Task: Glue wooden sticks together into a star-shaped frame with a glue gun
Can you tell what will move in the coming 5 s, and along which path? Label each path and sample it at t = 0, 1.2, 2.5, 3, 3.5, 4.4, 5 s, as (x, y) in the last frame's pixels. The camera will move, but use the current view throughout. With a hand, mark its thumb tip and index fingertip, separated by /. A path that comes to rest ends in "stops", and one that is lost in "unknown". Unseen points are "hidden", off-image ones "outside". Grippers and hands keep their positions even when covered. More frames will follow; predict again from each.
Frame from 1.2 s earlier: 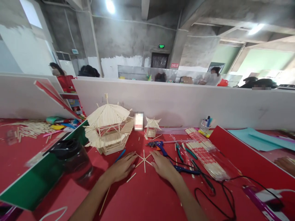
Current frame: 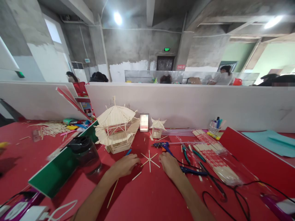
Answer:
short wooden stick: (137, 176) (137, 176) (137, 176) (137, 176) (137, 176) (141, 168) (144, 159)
left hand: (134, 164)/(140, 166) (130, 166)/(138, 165) (143, 167)/(146, 158) (142, 166)/(146, 157) (140, 163)/(143, 161) (138, 169)/(139, 170) (143, 161)/(143, 160)
right hand: (163, 160)/(160, 162) (167, 165)/(165, 165) (160, 164)/(154, 158) (159, 165)/(154, 157) (159, 165)/(154, 161) (156, 167)/(157, 170) (156, 165)/(155, 168)

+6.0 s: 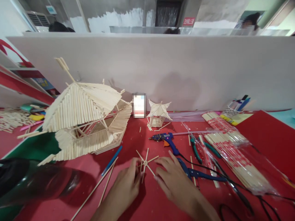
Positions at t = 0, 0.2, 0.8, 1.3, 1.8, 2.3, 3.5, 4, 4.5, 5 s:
left hand: (141, 173)/(143, 167) (142, 173)/(145, 165) (141, 176)/(145, 166) (142, 174)/(146, 167) (142, 173)/(145, 168) (142, 173)/(145, 168) (139, 173)/(143, 174) (141, 172)/(142, 174) (141, 173)/(142, 178) (141, 172)/(142, 177)
right hand: (156, 174)/(152, 174) (156, 174)/(152, 174) (155, 175)/(153, 175) (155, 174)/(154, 175) (156, 173)/(155, 174) (162, 168)/(160, 170) (115, 159)/(113, 164) (119, 154)/(117, 158) unknown

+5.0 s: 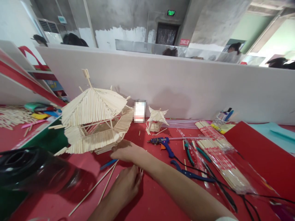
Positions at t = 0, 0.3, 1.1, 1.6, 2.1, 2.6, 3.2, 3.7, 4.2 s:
blue marker pen: (111, 163) (112, 163) (118, 159) (161, 150) (160, 166) (156, 167) (144, 207) hidden hidden
left hand: (140, 172)/(140, 177) (140, 172)/(142, 173) (140, 171)/(141, 175) (141, 171)/(144, 164) (142, 172)/(144, 164) (142, 171)/(144, 161) (140, 173)/(142, 162) (140, 174)/(144, 163) (141, 172)/(144, 164)
right hand: (118, 154)/(116, 156) (118, 154)/(116, 156) (128, 157)/(127, 158) (162, 151)/(160, 159) (161, 155)/(158, 159) (158, 160)/(155, 172) (147, 194)/(148, 192) unknown

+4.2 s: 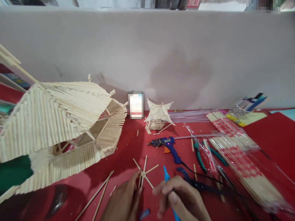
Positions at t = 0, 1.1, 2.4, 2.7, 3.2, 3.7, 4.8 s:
blue marker pen: hidden (169, 180) (158, 187) (156, 188) (155, 187) (155, 187) (156, 185)

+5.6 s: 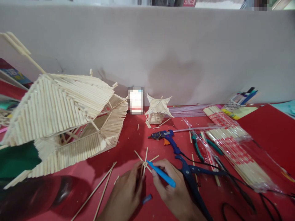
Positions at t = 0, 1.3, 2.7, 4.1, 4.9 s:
blue marker pen: (162, 174) (164, 181) (163, 177) stops
left hand: (142, 176)/(145, 166) (141, 178)/(143, 168) stops
right hand: (156, 171)/(153, 171) (158, 179)/(154, 177) (157, 176)/(155, 175) (161, 176)/(156, 172) (163, 173)/(151, 166)

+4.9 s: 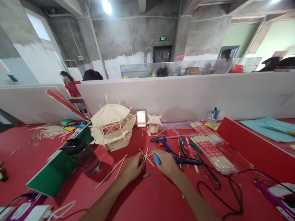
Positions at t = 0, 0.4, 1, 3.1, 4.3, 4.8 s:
blue marker pen: (157, 158) (157, 159) (158, 170) (153, 172) (166, 158) (156, 163)
translucent blue pen cap: (146, 176) (146, 176) (146, 176) (145, 174) (167, 154) (152, 158)
short wooden stick: (144, 159) (144, 158) (140, 153) (138, 160) (137, 157) (139, 156)
left hand: (142, 162)/(145, 158) (143, 162)/(145, 158) (138, 157)/(141, 149) (142, 166)/(137, 166) (141, 160)/(137, 159) (141, 160)/(139, 157)
right hand: (157, 157)/(150, 153) (159, 159)/(151, 152) (161, 168)/(151, 168) (145, 172)/(147, 175) (167, 144)/(167, 160) (153, 152)/(153, 163)

